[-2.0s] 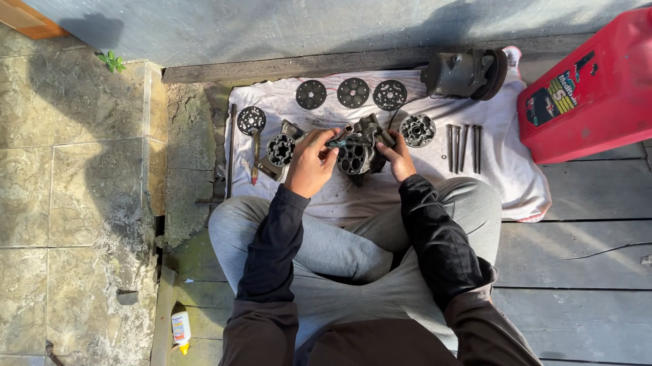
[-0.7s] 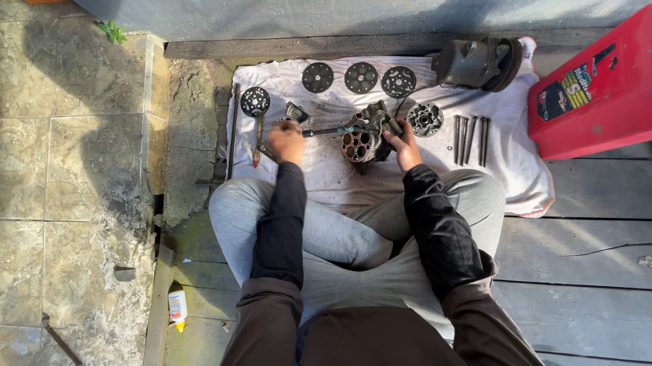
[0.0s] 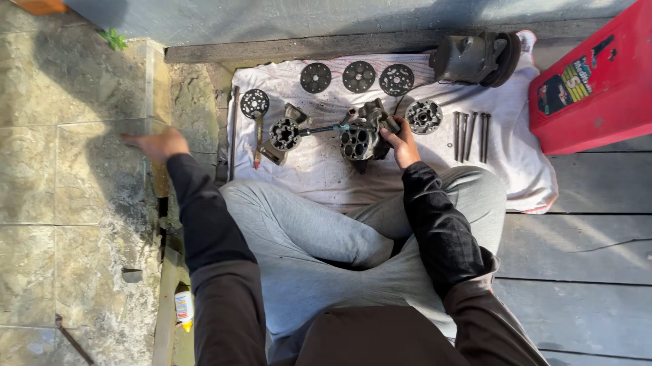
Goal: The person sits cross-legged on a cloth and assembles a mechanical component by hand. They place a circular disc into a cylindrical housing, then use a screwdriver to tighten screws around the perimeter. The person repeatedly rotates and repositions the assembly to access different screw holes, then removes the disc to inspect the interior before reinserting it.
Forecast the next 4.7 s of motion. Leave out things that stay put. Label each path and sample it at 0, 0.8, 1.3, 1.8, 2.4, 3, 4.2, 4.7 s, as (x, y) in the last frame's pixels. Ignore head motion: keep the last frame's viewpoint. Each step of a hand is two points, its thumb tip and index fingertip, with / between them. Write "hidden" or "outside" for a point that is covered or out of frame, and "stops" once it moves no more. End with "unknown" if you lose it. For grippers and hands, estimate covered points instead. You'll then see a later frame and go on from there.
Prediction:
left hand: (172, 132)/(125, 133) (349, 124)/(346, 119) (335, 131)/(357, 120) (341, 139)/(328, 114) (337, 126)/(349, 121) (346, 144)/(341, 125) (351, 147)/(350, 124) (340, 145)/(342, 126)

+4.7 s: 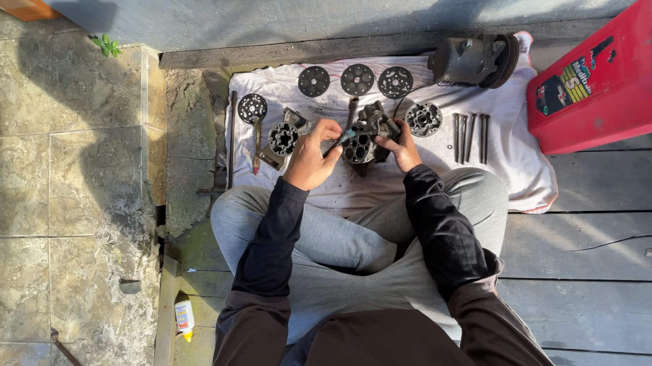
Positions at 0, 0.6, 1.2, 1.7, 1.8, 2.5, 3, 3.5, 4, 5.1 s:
left hand: (341, 149)/(342, 130) (336, 137)/(348, 125) (353, 148)/(352, 128) (331, 137)/(344, 125) (331, 134)/(344, 131) (346, 154)/(348, 121) (332, 141)/(341, 113) (329, 139)/(337, 123) (342, 153)/(344, 121) (352, 148)/(345, 124)
right hand: (374, 138)/(391, 119) (375, 138)/(391, 120) (404, 121)/(390, 116) (402, 125)/(395, 121) (393, 127)/(391, 119) (394, 128)/(390, 120) (393, 128)/(390, 120) (394, 127)/(389, 120) (394, 128)/(390, 121) (403, 124)/(388, 119)

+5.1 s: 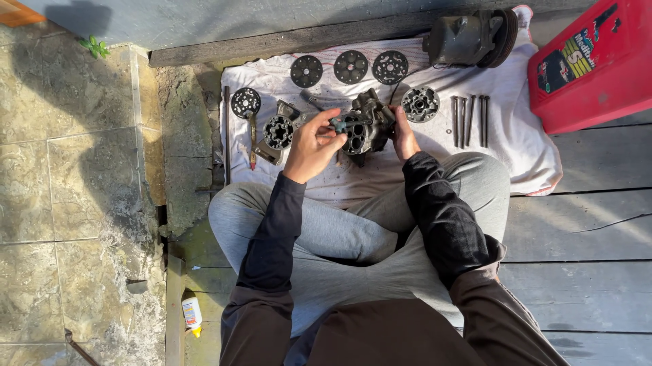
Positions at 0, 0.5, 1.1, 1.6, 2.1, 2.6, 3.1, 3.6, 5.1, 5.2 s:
left hand: (346, 138)/(338, 112) (323, 129)/(342, 119) (344, 135)/(313, 109) (337, 129)/(341, 138) (338, 132)/(320, 119) (331, 132)/(347, 126) (344, 132)/(331, 133) (331, 128)/(344, 120) (341, 142)/(334, 133) (337, 145)/(334, 122)

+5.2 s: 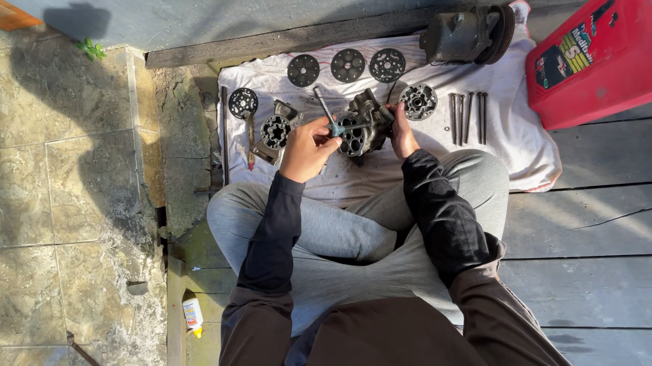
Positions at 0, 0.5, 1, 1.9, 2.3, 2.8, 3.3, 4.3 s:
Y-shaped socket wrench with teal hub: (335, 129) (329, 128) (331, 122) (307, 108) (326, 113) (332, 114) (322, 114) (303, 117)
left hand: (337, 144)/(334, 120) (325, 128)/(326, 130) (343, 124)/(336, 127) (314, 98)/(309, 108) (336, 108)/(323, 110) (330, 130)/(315, 79) (321, 124)/(325, 87) (311, 115)/(309, 105)
right hand: (403, 103)/(382, 103) (403, 104)/(383, 104) (376, 125)/(383, 99) (350, 132)/(385, 97) (348, 134)/(381, 99) (359, 141)/(385, 104) (349, 142)/(379, 98) (366, 138)/(375, 103)

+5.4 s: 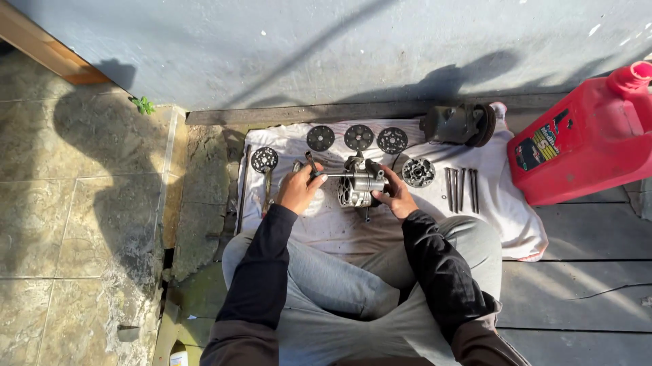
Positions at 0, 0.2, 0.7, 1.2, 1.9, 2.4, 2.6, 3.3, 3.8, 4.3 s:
Y-shaped socket wrench with teal hub: (316, 175) (314, 176) (310, 180) (317, 178) (319, 172) (325, 171) (331, 167) (333, 166) (328, 170) (329, 164)
left hand: (323, 177)/(321, 171) (323, 180)/(325, 175) (311, 165)/(321, 177) (325, 189)/(309, 154) (321, 190)/(323, 164) (329, 179)/(330, 167) (334, 169)/(336, 166) (336, 167)/(338, 166) (339, 167)/(332, 167) (336, 165)/(337, 162)
right hand: (373, 194)/(381, 165) (373, 196)/(381, 167) (369, 197)/(376, 169) (369, 192)/(375, 164) (370, 187)/(376, 163) (362, 188)/(375, 163) (351, 195)/(377, 161) (348, 190)/(377, 161) (346, 193)/(379, 160) (373, 174)/(383, 165)

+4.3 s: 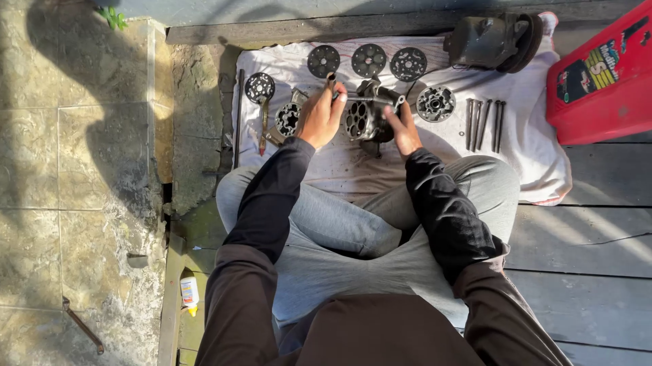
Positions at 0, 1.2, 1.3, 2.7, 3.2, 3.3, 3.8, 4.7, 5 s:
Y-shaped socket wrench with teal hub: (334, 97) (351, 94) (350, 93) (316, 110) (314, 111) (314, 113) (311, 113) (310, 122) (311, 117)
left hand: (342, 98)/(343, 94) (361, 100)/(355, 92) (356, 95)/(357, 88) (311, 93)/(315, 106) (312, 96)/(312, 107) (315, 99)/(314, 110) (309, 100)/(310, 109) (310, 108)/(310, 118) (315, 107)/(313, 113)
right hand: (386, 109)/(400, 98) (366, 120)/(390, 101) (366, 119)/(390, 100) (344, 130)/(386, 98) (343, 133)/(385, 99) stops

